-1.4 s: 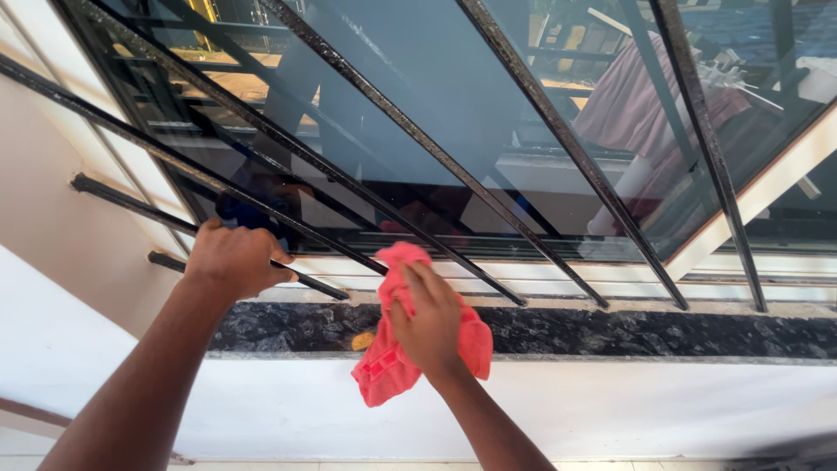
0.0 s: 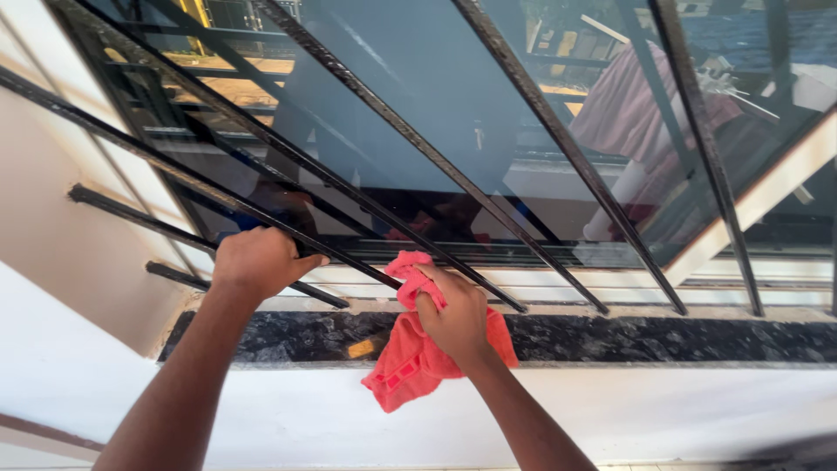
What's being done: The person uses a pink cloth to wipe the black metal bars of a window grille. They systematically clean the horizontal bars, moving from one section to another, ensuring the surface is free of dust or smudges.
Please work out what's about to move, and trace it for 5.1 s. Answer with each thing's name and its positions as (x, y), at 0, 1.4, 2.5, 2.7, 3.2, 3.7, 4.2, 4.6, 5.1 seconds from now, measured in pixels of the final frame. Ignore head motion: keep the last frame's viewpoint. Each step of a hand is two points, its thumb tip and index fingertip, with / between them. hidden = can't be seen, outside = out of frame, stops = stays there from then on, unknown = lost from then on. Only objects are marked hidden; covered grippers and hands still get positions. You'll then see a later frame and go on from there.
pink cloth: (418, 340) (376, 324) (356, 313) (359, 314) (358, 315) (359, 314) (360, 321) stops
left hand: (324, 264)/(288, 270) (322, 265)/(291, 269) (319, 265)/(288, 269) (317, 263)/(289, 268) (281, 258)/(253, 266) (243, 224)/(223, 198) (227, 204)/(226, 204) (236, 206)/(225, 201) (233, 209)/(222, 201)
right hand: (419, 288)/(413, 263) (353, 279)/(343, 237) (334, 249)/(288, 196) (333, 248)/(292, 201) (335, 243)/(294, 197) (333, 241)/(294, 198) (329, 243)/(310, 218) (349, 251)/(328, 230) (337, 244)/(311, 226)

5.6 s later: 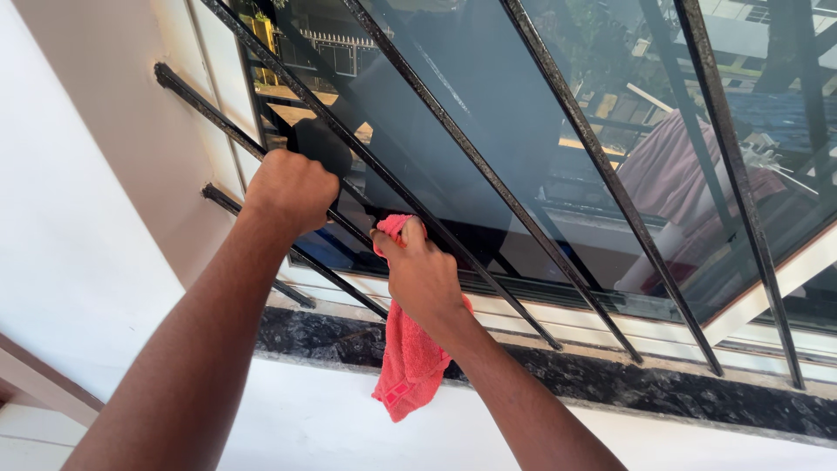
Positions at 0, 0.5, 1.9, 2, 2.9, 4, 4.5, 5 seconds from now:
pink cloth: (409, 330) (407, 325) (407, 335) (398, 332) (392, 310) (370, 301) (307, 266) (331, 279)
left hand: (313, 209)/(305, 203) (314, 209)/(306, 203) (321, 208)/(311, 200) (318, 205)/(311, 199) (316, 209)/(310, 204) (270, 169)/(228, 133) (266, 175)/(256, 149) (268, 185)/(251, 163)
right hand: (399, 256)/(371, 226) (392, 247)/(371, 210) (385, 303)/(376, 274) (394, 296)/(384, 264) (393, 259)/(379, 234) (355, 241)/(357, 212) (275, 184)/(286, 171) (324, 219)/(323, 184)

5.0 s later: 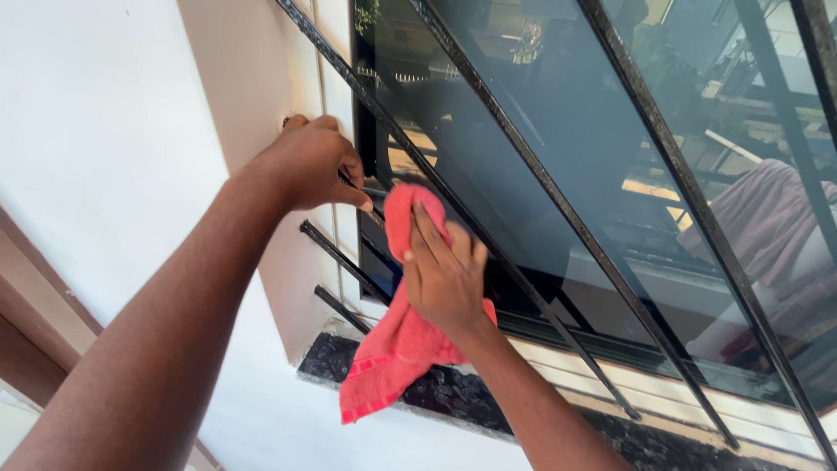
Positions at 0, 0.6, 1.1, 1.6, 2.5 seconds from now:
pink cloth: (408, 311) (397, 295) (397, 276) (411, 300) (426, 309)
left hand: (362, 217)/(349, 195) (365, 216)/(353, 194) (369, 210)/(358, 189) (369, 210)/(363, 193) (384, 202)/(370, 180)
right hand: (408, 253)/(412, 220) (395, 231)/(397, 195) (393, 209)/(392, 179) (392, 240)/(415, 209) (402, 265)/(425, 221)

